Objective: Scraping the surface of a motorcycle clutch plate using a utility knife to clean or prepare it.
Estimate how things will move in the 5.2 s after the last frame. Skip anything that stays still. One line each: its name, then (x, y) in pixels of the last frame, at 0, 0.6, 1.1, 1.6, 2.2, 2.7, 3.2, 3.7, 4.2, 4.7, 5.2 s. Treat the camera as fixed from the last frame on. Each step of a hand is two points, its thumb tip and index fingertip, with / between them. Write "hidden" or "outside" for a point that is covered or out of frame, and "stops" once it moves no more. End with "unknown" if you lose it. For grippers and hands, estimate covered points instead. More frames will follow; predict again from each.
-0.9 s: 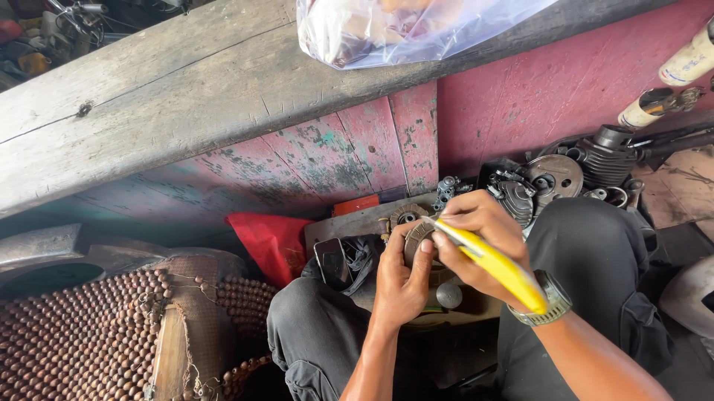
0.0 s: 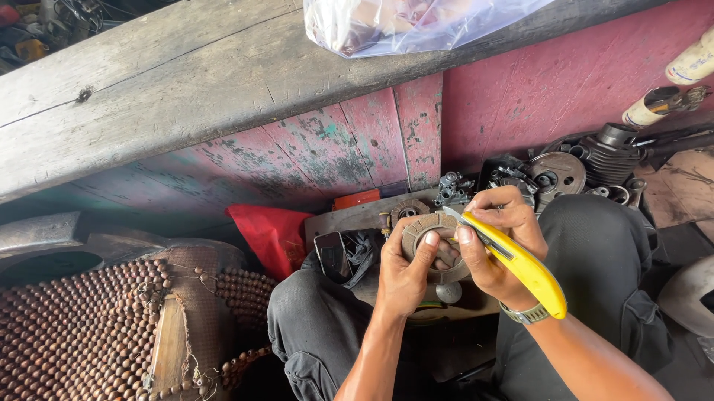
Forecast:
yellow utility knife: (513, 258) (491, 273) (489, 273) (495, 272) (492, 271) (490, 270) (522, 259) (503, 274) (485, 274) stops
left hand: (437, 232)/(445, 225) (425, 236)/(433, 210) (432, 238)/(437, 208) (432, 240)/(437, 207) (437, 239)/(444, 208) (434, 238)/(445, 210) (389, 223)/(452, 229) (388, 219)/(433, 206) (391, 215)/(434, 204) (396, 218)/(440, 209) (399, 219)/(444, 215)
right hand: (463, 227)/(478, 219) (432, 243)/(443, 237) (433, 238)/(442, 236) (436, 241)/(446, 239) (434, 239)/(445, 236) (434, 238)/(444, 236) (458, 230)/(471, 226) (445, 240)/(457, 230) (430, 243)/(436, 238) (433, 242)/(439, 238) (437, 241)/(444, 241)

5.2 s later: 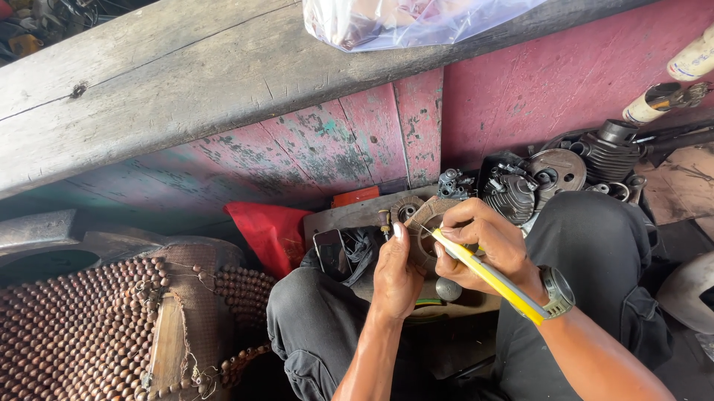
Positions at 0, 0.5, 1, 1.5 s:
left hand: (399, 216)/(445, 211) (410, 221)/(450, 216) stops

